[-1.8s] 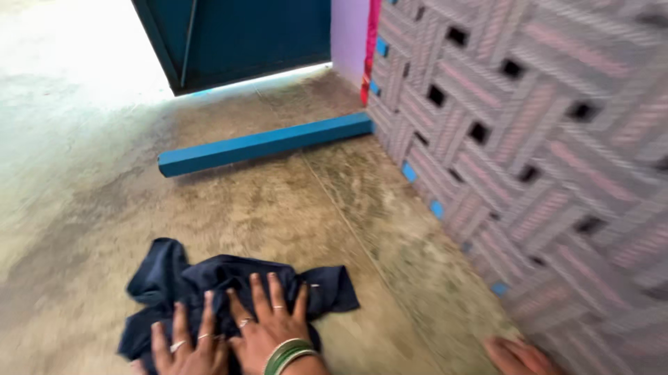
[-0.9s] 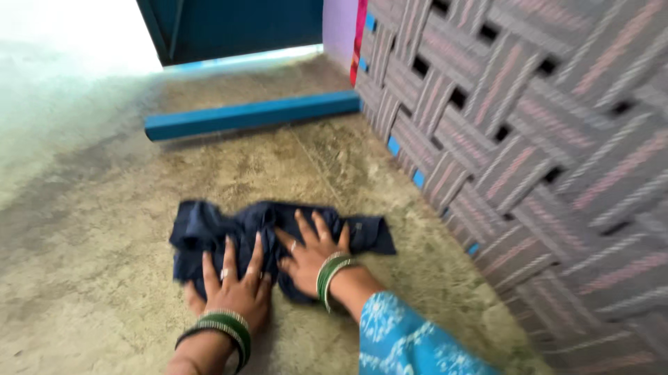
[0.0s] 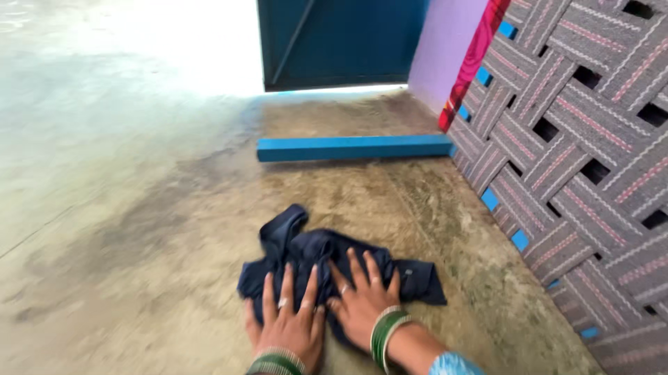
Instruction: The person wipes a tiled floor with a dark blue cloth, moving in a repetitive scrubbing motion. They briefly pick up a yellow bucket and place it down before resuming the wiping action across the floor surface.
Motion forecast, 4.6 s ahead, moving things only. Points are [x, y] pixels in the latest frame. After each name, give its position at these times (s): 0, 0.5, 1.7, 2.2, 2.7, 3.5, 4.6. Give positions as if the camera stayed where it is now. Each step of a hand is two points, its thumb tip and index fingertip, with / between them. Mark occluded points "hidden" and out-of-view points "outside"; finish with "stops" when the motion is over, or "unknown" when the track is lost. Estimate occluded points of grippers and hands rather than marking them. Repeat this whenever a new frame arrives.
dark blue cloth: [324, 271] [231, 259] [355, 185] [373, 267] [416, 189] [312, 322] [319, 284]
left hand: [318, 307]/[310, 265] [227, 293]/[215, 252] [363, 205]/[345, 178] [398, 305]/[378, 273] [427, 219]/[411, 190] [325, 367]/[324, 336] [322, 324]/[306, 290]
right hand: [328, 303]/[329, 261] [239, 290]/[237, 246] [366, 206]/[362, 178] [402, 314]/[387, 271] [435, 213]/[427, 186] [323, 355]/[316, 323] [329, 325]/[324, 282]

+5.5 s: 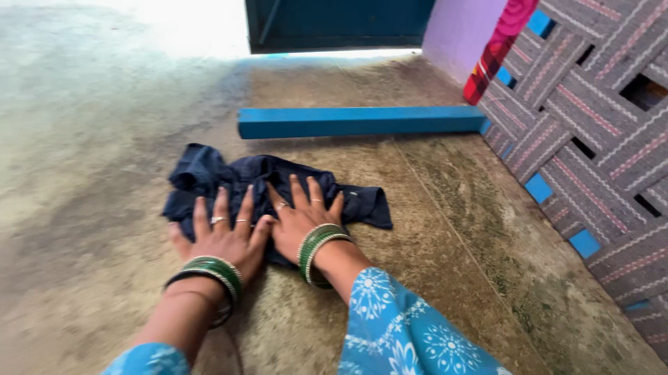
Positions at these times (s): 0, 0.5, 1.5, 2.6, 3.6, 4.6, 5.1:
dark blue cloth: [263, 196] [260, 342] [222, 337] [210, 276] [333, 192] [383, 186] [365, 310]
left hand: [267, 223]/[247, 190] outside/[229, 364] outside/[196, 350] [226, 318]/[193, 267] [355, 216]/[323, 183] [406, 208]/[372, 173] [388, 374]/[351, 316]
right hand: [270, 222]/[268, 184] outside/[274, 343] outside/[239, 325] [227, 314]/[222, 266] [348, 212]/[342, 178] [395, 208]/[389, 173] [376, 357]/[366, 297]

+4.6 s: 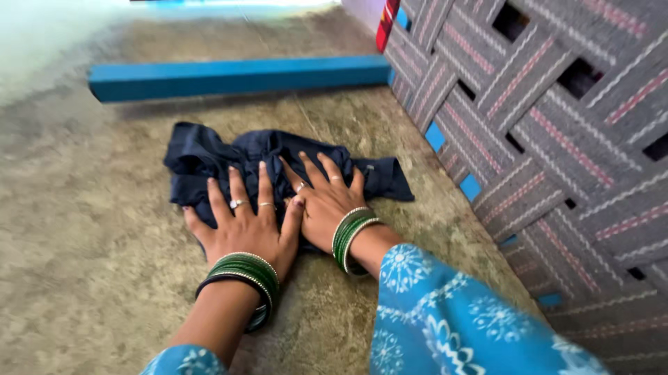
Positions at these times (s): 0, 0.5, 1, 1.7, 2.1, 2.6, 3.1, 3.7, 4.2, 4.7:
dark blue cloth: [273, 175] [228, 337] [171, 225] [104, 316] [130, 316] [131, 302] [159, 373] [8, 266] outside outside
left hand: [298, 201]/[260, 160] outside/[190, 356] [184, 278]/[154, 214] outside/[71, 306] outside/[108, 309] outside outside outside outside outside
right hand: [291, 201]/[284, 159] outside/[239, 317] [183, 265]/[181, 214] [115, 371]/[124, 301] outside/[129, 311] [166, 352]/[137, 302] outside [20, 307]/[21, 255] outside outside

